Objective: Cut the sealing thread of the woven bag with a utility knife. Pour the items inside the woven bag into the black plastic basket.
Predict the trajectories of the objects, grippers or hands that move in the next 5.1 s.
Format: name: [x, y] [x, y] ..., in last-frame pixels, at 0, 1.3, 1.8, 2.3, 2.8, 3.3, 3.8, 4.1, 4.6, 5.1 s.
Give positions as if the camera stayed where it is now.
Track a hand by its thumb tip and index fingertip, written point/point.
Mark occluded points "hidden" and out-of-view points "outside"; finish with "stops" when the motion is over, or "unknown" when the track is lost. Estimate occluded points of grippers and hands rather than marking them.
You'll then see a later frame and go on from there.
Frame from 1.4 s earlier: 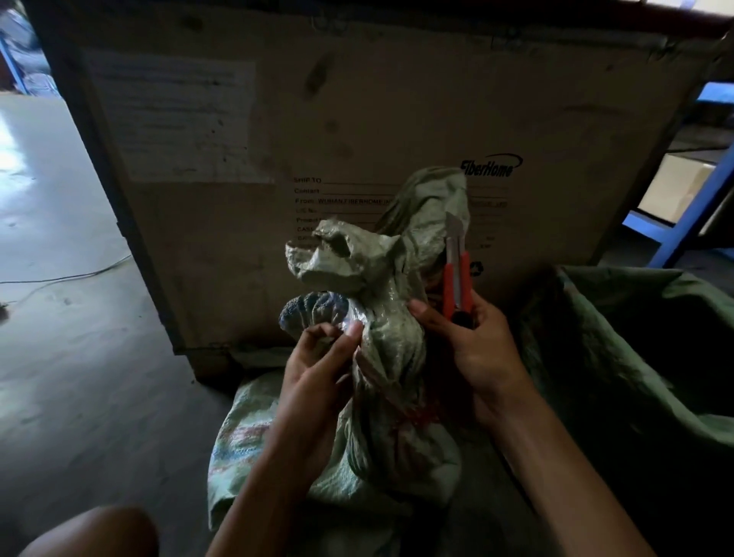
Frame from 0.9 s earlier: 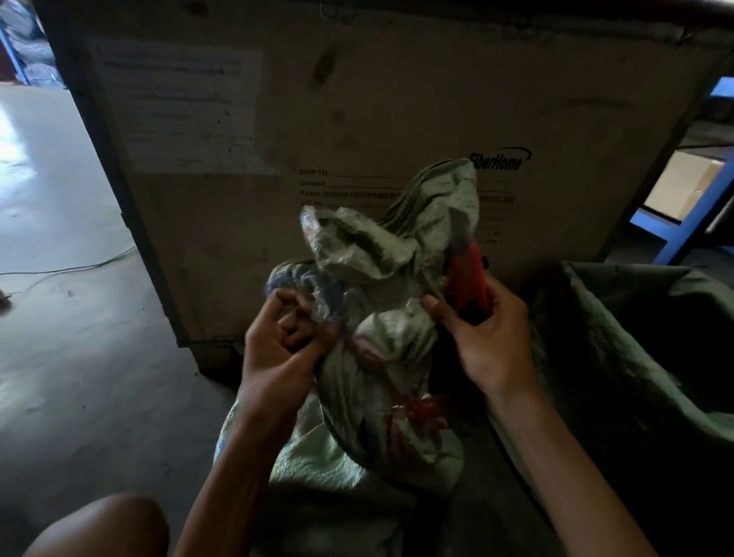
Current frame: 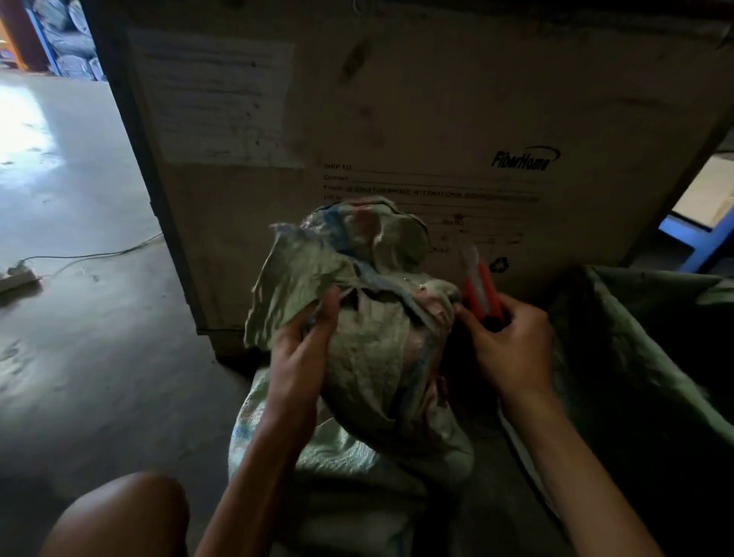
green striped woven bag: [356, 379] [338, 400] [342, 412] [331, 424] [340, 405] [359, 396] [403, 335] [403, 271] outside hidden
red utility knife: [482, 289] [483, 349] outside outside stops
left hand: [335, 289]/[358, 294] [300, 324]/[276, 316] [326, 330]/[291, 324] [336, 346]/[316, 336] [300, 341]/[327, 319] [416, 320]/[425, 310] [385, 303]/[402, 327] [394, 291]/[374, 320] outside unknown
right hand: [448, 303]/[456, 305] [477, 360]/[472, 366] outside [489, 485]/[496, 482] [403, 369]/[413, 339] [404, 371]/[396, 359] [447, 333]/[431, 340] [435, 268]/[448, 270] outside unknown

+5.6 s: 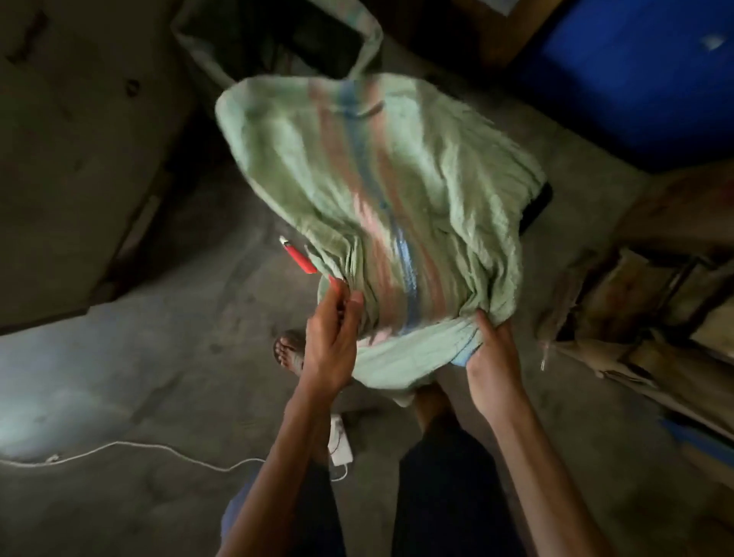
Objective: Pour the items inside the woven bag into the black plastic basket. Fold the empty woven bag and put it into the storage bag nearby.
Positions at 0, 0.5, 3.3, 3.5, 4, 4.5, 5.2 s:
green striped woven bag: [384, 224] [457, 224] [421, 288] [441, 307] [552, 354] [702, 355] outside
left hand: [354, 294]/[352, 309] [447, 221]/[440, 219] [325, 258]/[306, 253] [318, 281]/[291, 290] [399, 314]/[393, 315] [520, 233]/[463, 228] outside
right hand: [473, 308]/[472, 292] [486, 236]/[507, 239] [491, 362]/[488, 367] [551, 377]/[546, 375] outside/[705, 395] outside outside

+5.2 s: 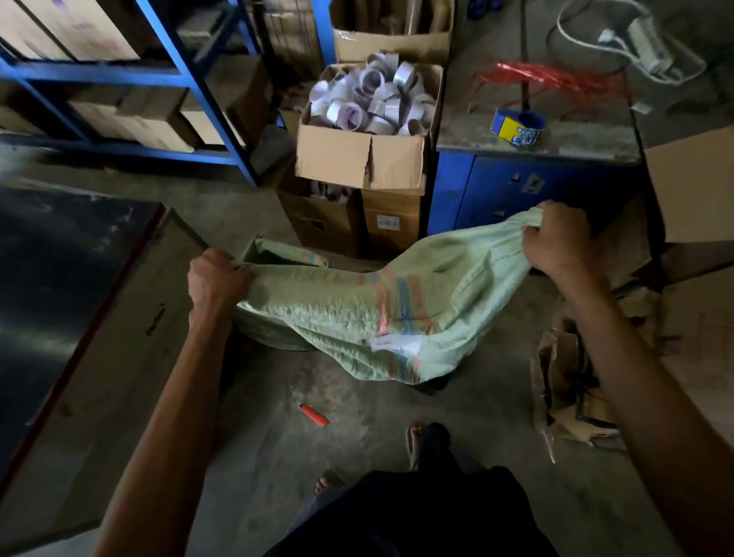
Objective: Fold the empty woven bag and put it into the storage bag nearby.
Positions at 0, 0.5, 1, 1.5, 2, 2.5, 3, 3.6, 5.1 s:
green striped woven bag: [396, 308] [378, 292] [364, 274] [365, 265] [370, 280] [376, 298] [374, 321] [369, 263] [414, 253]
left hand: [251, 268]/[233, 267] [203, 270]/[204, 258] [175, 222]/[178, 230] [211, 195]/[208, 202] [273, 196]/[262, 184] [298, 243]/[293, 230] [246, 290]/[249, 279] [198, 169]/[199, 158] [388, 174]/[356, 85]
right hand: [528, 225]/[536, 217] [541, 204]/[528, 193] [545, 165]/[537, 174] [488, 161]/[486, 173] [477, 162]/[491, 123] [477, 175]/[463, 158] [501, 271]/[494, 221] [530, 149]/[530, 126] [543, 82]/[508, 81]

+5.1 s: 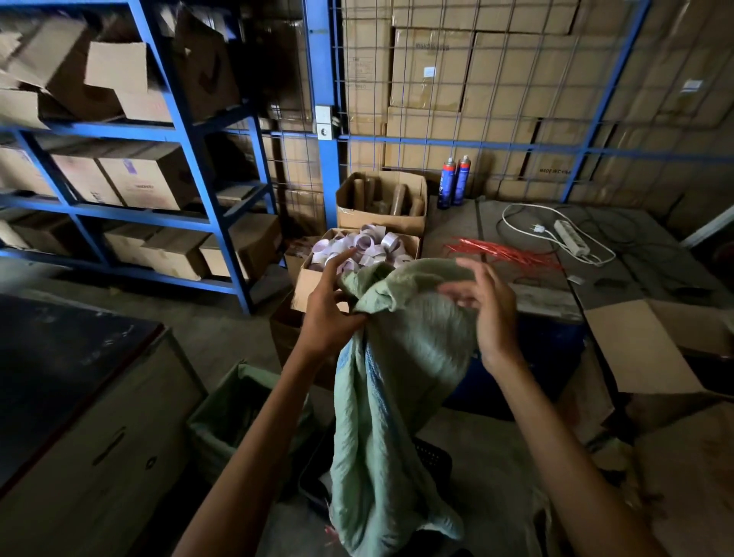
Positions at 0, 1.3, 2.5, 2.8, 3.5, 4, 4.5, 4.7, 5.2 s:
green striped woven bag: [390, 379] [358, 284] [376, 317] [382, 325] [383, 335] [360, 316] [386, 290] [413, 289] [378, 322]
left hand: [372, 314]/[352, 254] [363, 364]/[346, 324] [352, 282]/[354, 292] [276, 345]/[265, 340] [370, 328]/[332, 289] [334, 312]/[346, 311] [315, 319]/[280, 278] [328, 322]/[269, 218] [384, 347]/[335, 257]
right hand: [475, 265]/[455, 261] [350, 258]/[370, 233] [414, 306]/[429, 293] [459, 263]/[454, 250] [401, 241]/[392, 248] [400, 387]/[381, 325] [415, 326]/[433, 288] [437, 308]/[455, 253] [418, 285]/[404, 273]

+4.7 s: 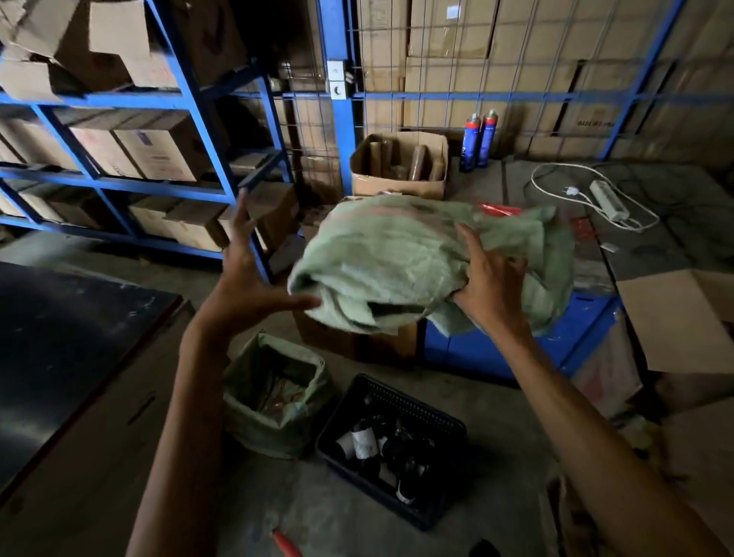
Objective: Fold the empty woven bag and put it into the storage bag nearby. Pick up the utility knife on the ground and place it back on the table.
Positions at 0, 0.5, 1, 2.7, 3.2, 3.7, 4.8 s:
green striped woven bag: [419, 264] [376, 300] [253, 334] [253, 368] [259, 365] [281, 387] [269, 382]
left hand: [319, 304]/[253, 192] [381, 329]/[331, 232] [207, 331]/[195, 291] [239, 356]/[238, 363] [247, 354]/[242, 360] [267, 372]/[261, 381] [222, 534]/[207, 530]
right hand: [445, 284]/[465, 225] [422, 261]/[406, 248] [273, 307]/[270, 243] unknown

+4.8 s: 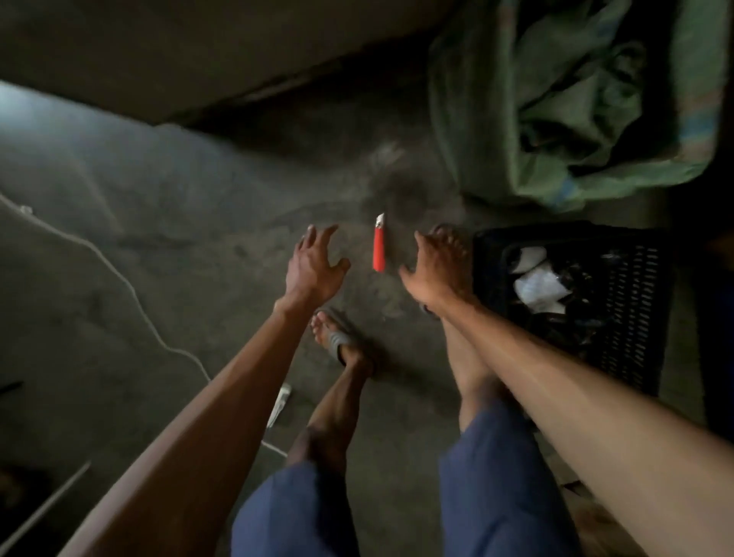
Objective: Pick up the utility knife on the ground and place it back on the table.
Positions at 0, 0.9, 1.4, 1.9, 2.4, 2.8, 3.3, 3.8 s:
red utility knife: [378, 245] [380, 241] [372, 247] [159, 363] hidden hidden hidden hidden
left hand: [347, 261]/[334, 225] [346, 258]/[321, 230] [325, 274]/[299, 238] [63, 443]/outside unknown
right hand: [402, 263]/[420, 234] [369, 250]/[389, 241] [363, 257]/[381, 246] [131, 401]/[195, 358] unknown

